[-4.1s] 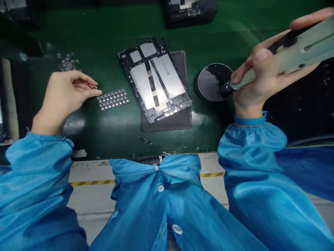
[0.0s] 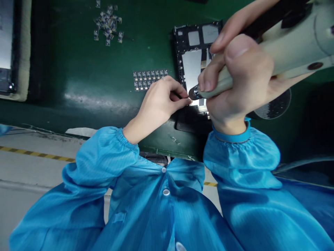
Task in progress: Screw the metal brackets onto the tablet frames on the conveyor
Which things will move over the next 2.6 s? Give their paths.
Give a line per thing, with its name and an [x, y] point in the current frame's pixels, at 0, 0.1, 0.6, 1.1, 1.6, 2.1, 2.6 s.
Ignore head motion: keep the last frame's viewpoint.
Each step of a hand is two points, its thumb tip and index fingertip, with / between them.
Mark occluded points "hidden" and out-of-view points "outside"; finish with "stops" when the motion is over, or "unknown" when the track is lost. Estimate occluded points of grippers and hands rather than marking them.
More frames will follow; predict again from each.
pale green electric screwdriver: [279, 52] [280, 52] [278, 55] [280, 55] [293, 52] [289, 55] [258, 49]
left hand: [186, 101]/[184, 99] [186, 101]/[184, 100] [185, 102]/[186, 100] [187, 103]/[189, 101] [190, 102]/[190, 100] [190, 104]/[191, 98] [186, 104]/[188, 89]

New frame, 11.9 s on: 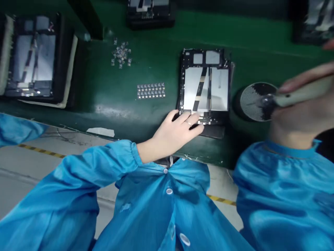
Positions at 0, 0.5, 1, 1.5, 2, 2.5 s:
black and silver tablet frame: [206, 87] outside stops
black and silver tablet frame: [150, 8] outside outside [214, 88] stops
strip of metal brackets: [151, 91] [151, 91] [151, 91] [151, 91] [139, 87] [146, 82]

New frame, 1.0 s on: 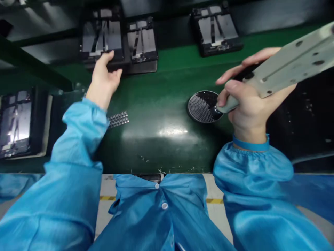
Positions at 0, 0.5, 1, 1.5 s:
pale green electric screwdriver: [277, 71] [264, 83] [265, 81] [258, 82]
black and silver tablet frame: [102, 35] [159, 109] stops
left hand: [117, 55]/[116, 54] [160, 142]/[171, 146] [111, 121]/[105, 113] [118, 114]/[116, 110]
right hand: [223, 84]/[241, 67] [233, 75]/[250, 66] [230, 74]/[246, 67] [228, 75]/[243, 64]

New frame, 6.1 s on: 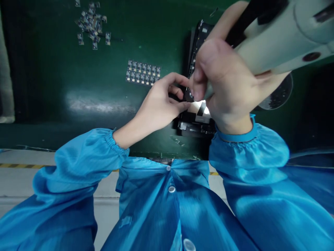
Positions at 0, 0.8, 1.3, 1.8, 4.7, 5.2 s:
black and silver tablet frame: [211, 80] [210, 81] [208, 83] [206, 84] [213, 85] outside
left hand: [187, 107]/[185, 94] [188, 107]/[181, 94] [190, 108]/[182, 92] [188, 106]/[180, 97] [194, 120]/[205, 106] unknown

